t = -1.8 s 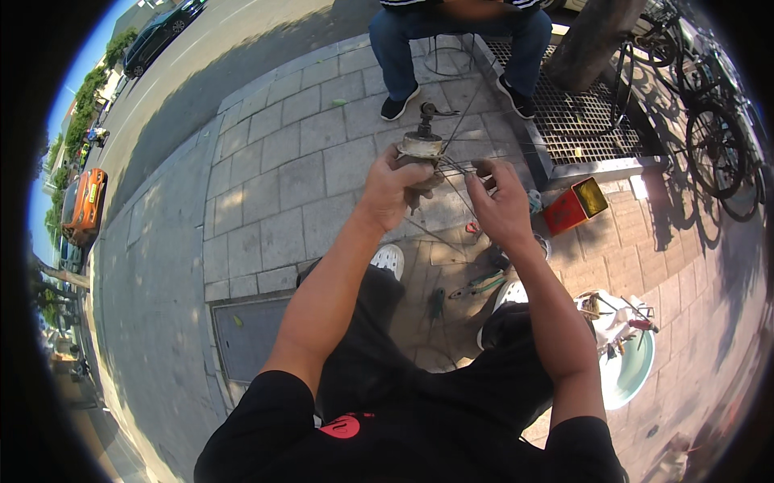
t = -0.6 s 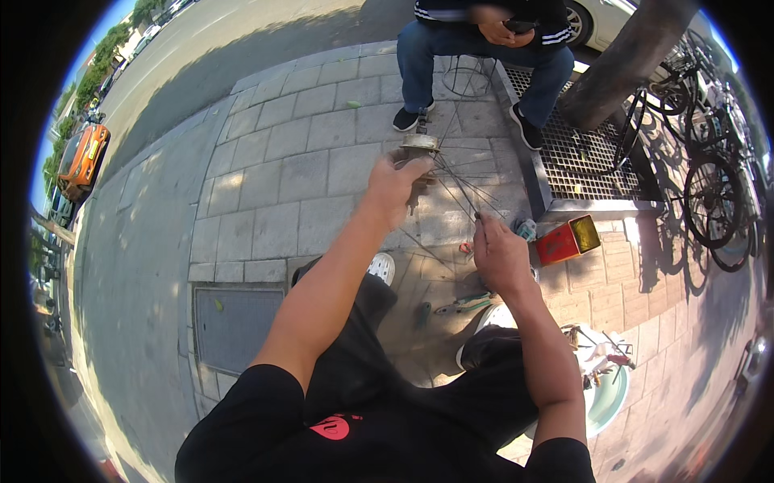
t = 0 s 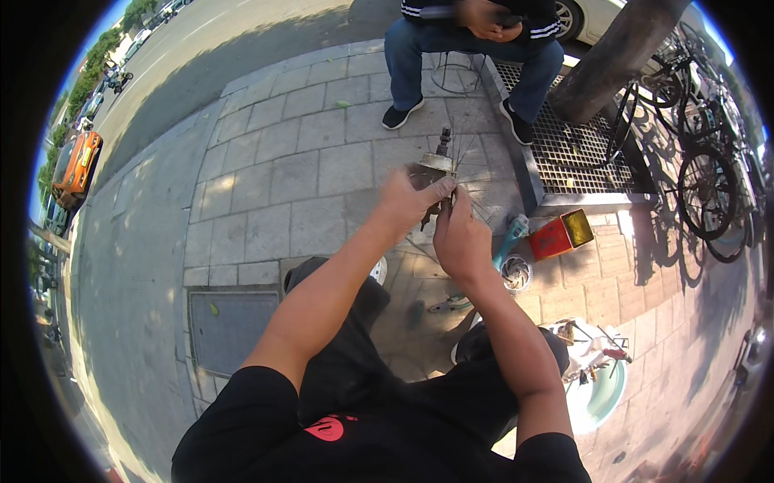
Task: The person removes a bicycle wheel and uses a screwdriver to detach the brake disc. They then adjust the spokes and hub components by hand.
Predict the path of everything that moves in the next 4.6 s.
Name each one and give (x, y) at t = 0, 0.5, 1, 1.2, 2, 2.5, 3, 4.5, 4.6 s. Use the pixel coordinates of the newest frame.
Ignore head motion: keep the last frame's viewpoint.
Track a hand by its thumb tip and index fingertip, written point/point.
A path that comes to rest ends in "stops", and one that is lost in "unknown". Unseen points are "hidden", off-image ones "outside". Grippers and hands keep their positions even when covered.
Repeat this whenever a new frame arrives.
metal bicycle hub with spokes: (434, 169) (444, 193) (448, 207) (446, 207) (448, 195) (446, 203) (428, 162) (466, 199) (465, 198)
left hand: (448, 178)/(429, 170) (454, 206)/(442, 190) (451, 230)/(436, 198) (452, 230)/(436, 199) (450, 218)/(434, 190) (444, 220)/(434, 193) (432, 179)/(422, 159) (465, 218)/(459, 195) (464, 217)/(459, 195)
right hand: (441, 210)/(450, 195) (475, 187)/(475, 184) (481, 202)/(485, 214) (480, 202)/(479, 214) (514, 174)/(508, 183) (611, 182)/(602, 188) (502, 207)/(503, 211) (537, 169)/(529, 163) (534, 168)/(526, 162)

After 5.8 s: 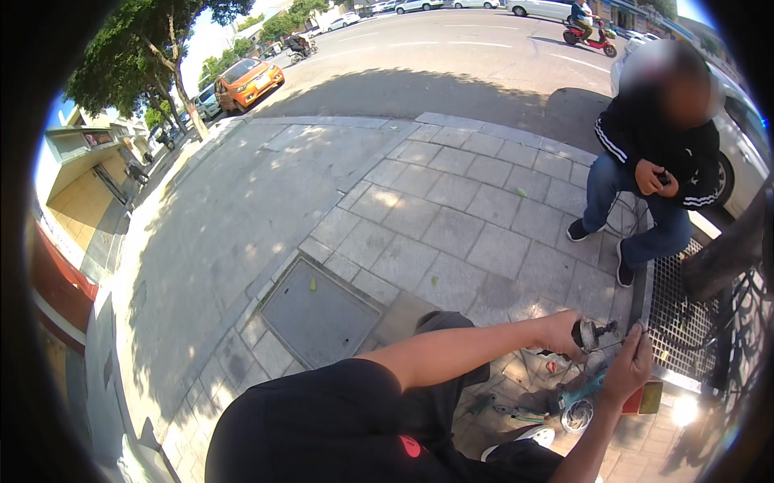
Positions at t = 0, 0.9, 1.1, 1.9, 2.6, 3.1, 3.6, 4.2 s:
metal bicycle hub with spokes: (587, 334) (582, 333) (584, 334) (583, 334) (593, 330) (596, 327) (592, 330) (596, 318)
left hand: (584, 362)/(584, 333) (576, 348)/(582, 340) (576, 346)/(581, 340) (575, 350)/(579, 338) (584, 347)/(591, 325) (581, 347)/(589, 329) (588, 348)/(593, 334) (590, 336)/(598, 315)
right hand: (638, 331)/(638, 326) (655, 325)/(653, 315) (654, 327)/(651, 316) (648, 330)/(647, 323) (671, 314)/(673, 302) (662, 316)/(661, 310) (665, 308)/(661, 300) (668, 309)/(660, 304)

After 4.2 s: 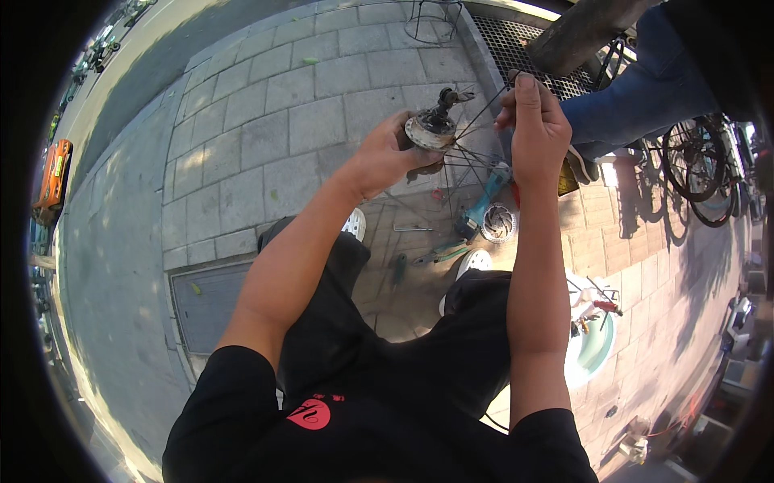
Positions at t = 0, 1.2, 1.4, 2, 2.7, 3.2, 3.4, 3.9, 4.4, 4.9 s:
metal bicycle hub with spokes: (431, 130) (391, 105) (403, 128) (403, 133) (419, 143) (424, 154) (422, 155) (424, 136) (417, 113) (415, 137)
left hand: (438, 153)/(435, 126) (405, 122)/(402, 101) (412, 148)/(412, 111) (410, 161)/(412, 116) (420, 170)/(429, 128) (421, 177)/(430, 140) (421, 176)/(429, 143) (426, 157)/(431, 123) (416, 137)/(416, 102) (418, 166)/(424, 116)
right hand: (522, 80)/(508, 81) (510, 136)/(523, 114) (449, 146)/(454, 134) (481, 156)/(482, 140) (547, 104)/(533, 106) (520, 106)/(518, 126) (516, 105)/(516, 127) (488, 129)/(484, 125) (419, 176)/(429, 177) (517, 129)/(503, 141)

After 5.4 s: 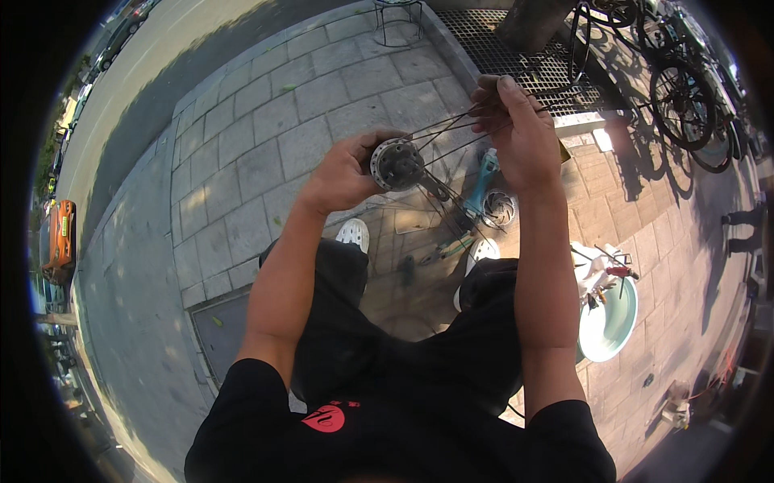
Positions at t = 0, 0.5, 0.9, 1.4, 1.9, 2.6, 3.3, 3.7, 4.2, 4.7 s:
metal bicycle hub with spokes: (397, 164) (404, 162) (402, 169) (403, 166) (405, 156) (406, 152) (407, 158) (421, 160) (404, 165) (421, 155)
left hand: (401, 186)/(406, 141) (402, 176)/(405, 139) (396, 173)/(397, 144) (404, 172)/(396, 142) (399, 161)/(391, 137) (399, 156)/(386, 136) (416, 169)/(400, 134) (431, 183)/(418, 141) (416, 181)/(401, 145) (411, 169)/(407, 135)
right hand: (506, 82)/(483, 83) (508, 92)/(497, 94) (501, 89)/(484, 89) (490, 97)/(476, 95) (494, 105)/(487, 106) (484, 114)/(479, 121) (496, 105)/(479, 108) (504, 104)/(498, 105) (458, 116)/(464, 96) (428, 187)/(446, 151)

